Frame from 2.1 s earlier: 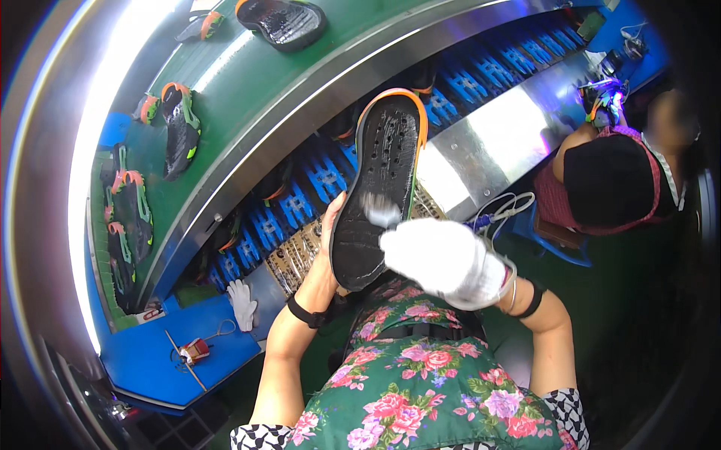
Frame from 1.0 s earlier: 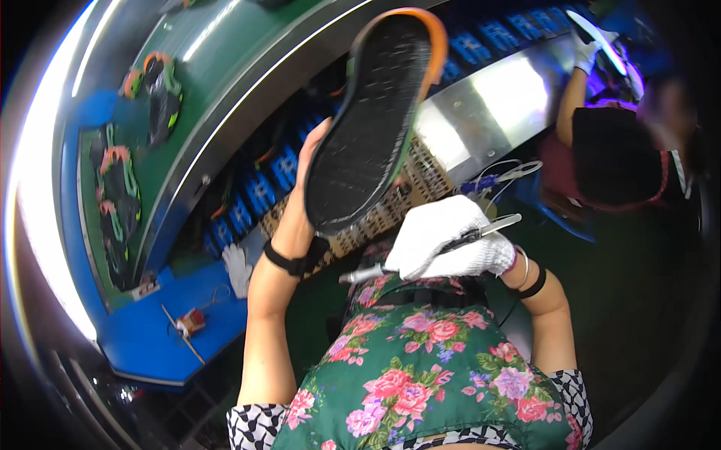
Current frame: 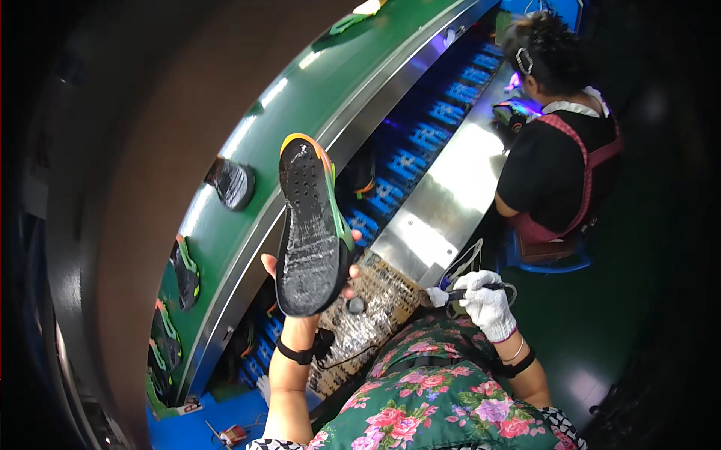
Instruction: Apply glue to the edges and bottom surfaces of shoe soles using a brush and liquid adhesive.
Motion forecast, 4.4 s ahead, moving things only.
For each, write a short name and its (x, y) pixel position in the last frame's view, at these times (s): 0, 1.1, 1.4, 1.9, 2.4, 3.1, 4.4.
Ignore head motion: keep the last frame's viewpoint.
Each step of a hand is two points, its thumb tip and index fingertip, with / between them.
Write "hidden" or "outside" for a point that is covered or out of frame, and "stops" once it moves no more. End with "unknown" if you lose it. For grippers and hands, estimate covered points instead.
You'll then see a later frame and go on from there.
glue brush with feed tube: (454, 295) (471, 245) (475, 229) (489, 219) (511, 231) (376, 278) (325, 278)
black sole with orange-green rim: (312, 225) (290, 80) (290, 80) (290, 80) (290, 80) (290, 80) hidden
black sole with orange-green rim: hidden hidden hidden (334, 22) (332, 115) (374, 308) (354, 303)
left hand: (255, 252)/(329, 215) (339, 30)/(329, 30) (309, 38)/(283, 28) (307, 25)/(297, 32) (284, 72)/(276, 61) (328, 293)/(392, 292) (312, 316)/(349, 283)
right hand: (471, 298)/(472, 289) (485, 249)/(486, 242) (488, 236)/(488, 227) (502, 223)/(506, 214) (522, 237)/(527, 230) (399, 292)/(390, 283) (355, 310)/(336, 293)

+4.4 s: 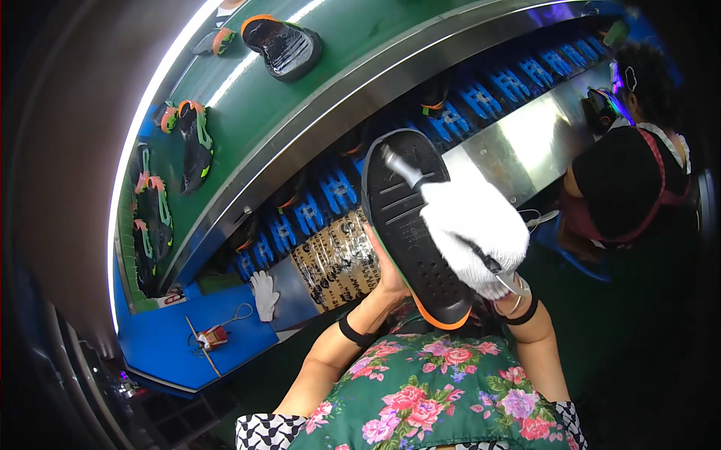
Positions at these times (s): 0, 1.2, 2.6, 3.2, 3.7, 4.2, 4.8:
glue brush with feed tube: (419, 182) (388, 228) (394, 251) (400, 254) (406, 253) (411, 254) (408, 259)
black sole with orange-green rim: (415, 225) (384, 205) (348, 184) (336, 184) (327, 180) (322, 181) (333, 176)
left hand: (363, 227)/(413, 200) (402, 235)/(415, 227) (316, 199)/(386, 186) (321, 200)/(379, 182) (305, 195)/(367, 174) (323, 196)/(366, 175) (320, 194)/(373, 168)
right hand: (443, 236)/(429, 206) (408, 263)/(393, 248) (416, 278)/(409, 269) (423, 279)/(418, 269) (425, 276)/(424, 268) (429, 282)/(427, 277) (423, 295)/(413, 285)

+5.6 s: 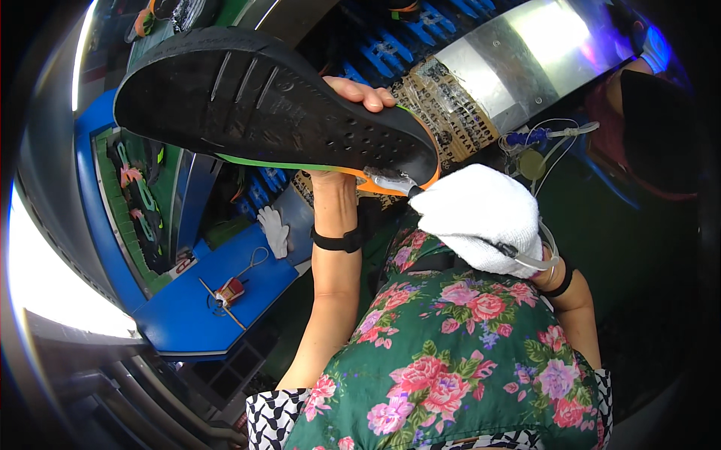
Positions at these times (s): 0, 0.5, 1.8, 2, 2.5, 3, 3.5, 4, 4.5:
glue brush with feed tube: (415, 191) (417, 190) (413, 198) (428, 176) (411, 217) (411, 196) (412, 221) (423, 131) (435, 140)
black sole with orange-green rim: (282, 115) (277, 117) (291, 105) (301, 101) (363, 99) (415, 99) (408, 109) (396, 118) (399, 137)
left hand: (309, 136)/(347, 95) (313, 127)/(354, 97) (297, 122)/(359, 90) (301, 121)/(367, 88) (298, 81)/(402, 70) (332, 68)/(420, 73) (359, 67)/(433, 96) (394, 124)/(420, 117) (348, 161)/(415, 134)
right hand: (439, 224)/(429, 219) (444, 225)/(432, 218) (445, 225)/(437, 219) (453, 211)/(448, 204) (441, 248)/(425, 244) (438, 227)/(422, 225) (446, 224)/(442, 218) (449, 144)/(438, 135) (461, 163)/(454, 151)

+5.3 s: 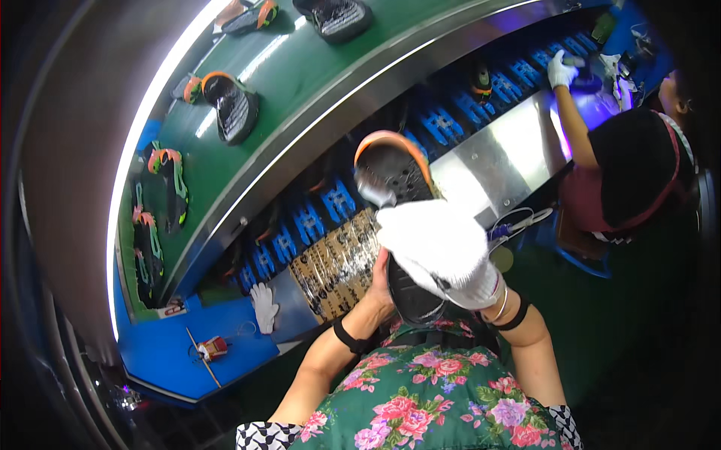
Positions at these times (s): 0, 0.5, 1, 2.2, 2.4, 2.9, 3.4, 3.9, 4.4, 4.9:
glue brush with feed tube: (390, 206) (408, 189) (393, 215) (407, 250) (419, 240) (408, 266) (422, 267) (424, 266) (433, 259) (422, 273)
black sole with orange-green rim: (403, 214) (383, 205) (378, 172) (360, 173) (360, 176) (371, 177) (383, 176) (416, 190) (446, 193) (413, 188)
left hand: (370, 241)/(412, 228) (361, 213)/(401, 205) (346, 191)/(405, 165) (324, 187)/(396, 150) (321, 192)/(394, 154) (325, 186)/(401, 154) (337, 185)/(412, 161) (362, 182)/(416, 176) (396, 182)/(424, 183) (372, 174)/(418, 172)
right hand: (407, 254)/(389, 233) (420, 236)/(411, 218) (411, 246)/(403, 235) (423, 272)/(421, 272) (432, 262)/(431, 259) (424, 286)/(419, 279) (441, 271)/(441, 267) (446, 291)/(439, 282) (451, 293)/(439, 284) (444, 284)/(443, 279)

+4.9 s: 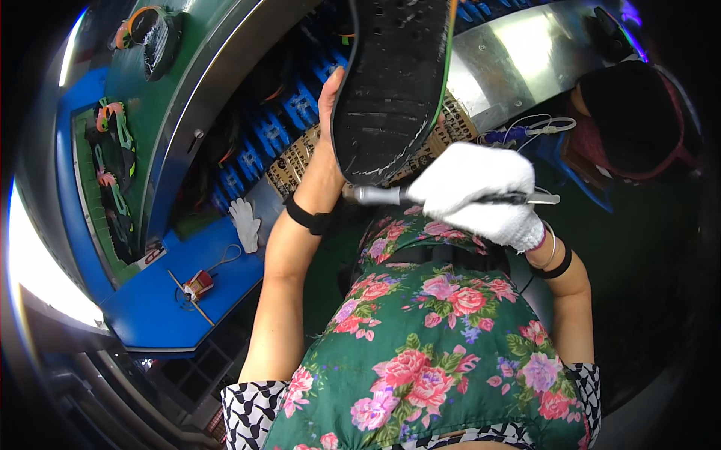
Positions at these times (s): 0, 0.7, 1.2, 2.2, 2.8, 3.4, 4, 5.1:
glue brush with feed tube: (403, 196) (437, 123) (410, 184) (518, 168) (555, 164) (584, 145) (606, 144) (596, 138)
black sole with orange-green rim: (392, 81) (406, 84) (394, 86) (348, 52) hidden hidden hidden hidden
left hand: (336, 65)/(400, 62) (349, 85)/(409, 79) (345, 88)/(415, 86) (275, 75)/(384, 65) unknown
right hand: (434, 211)/(433, 205) (461, 139)/(453, 129) (436, 204)/(421, 196) (533, 178)/(542, 168) (564, 177)/(577, 172) (591, 158)/(600, 153) (611, 157)/(619, 153) (605, 151)/(610, 147)

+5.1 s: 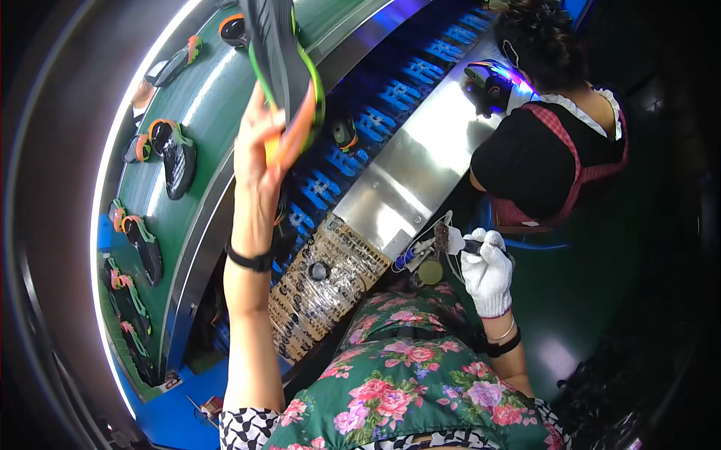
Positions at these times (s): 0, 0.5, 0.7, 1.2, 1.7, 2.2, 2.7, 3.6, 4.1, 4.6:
glue brush with feed tube: (470, 245) (376, 283) (335, 289) (313, 275) (296, 270) (292, 273) (310, 252) (297, 280) (299, 298) (307, 293)
black sole with orange-green rim: (284, 79) (310, 273) (324, 284) (316, 293) (306, 289) (320, 284) (327, 271) (319, 259) (301, 262) (289, 261)
left hand: (280, 121)/(280, 65) (318, 300)/(316, 273) (326, 314)/(333, 279) (270, 291)/(331, 277) (267, 291)/(300, 274) (282, 290)/(315, 262) (289, 279)/(330, 254) (283, 275)/(333, 253) (269, 277)/(326, 255) (261, 273)/(319, 259)
right hand: (482, 250)/(486, 244) (393, 286)/(395, 275) (357, 292)/(356, 289) (338, 290)/(322, 285) (319, 286)/(314, 282) (318, 299)/(305, 278) (325, 293)/(311, 272) (321, 305)/(305, 298) (326, 313)/(310, 297) (327, 319)/(313, 311)

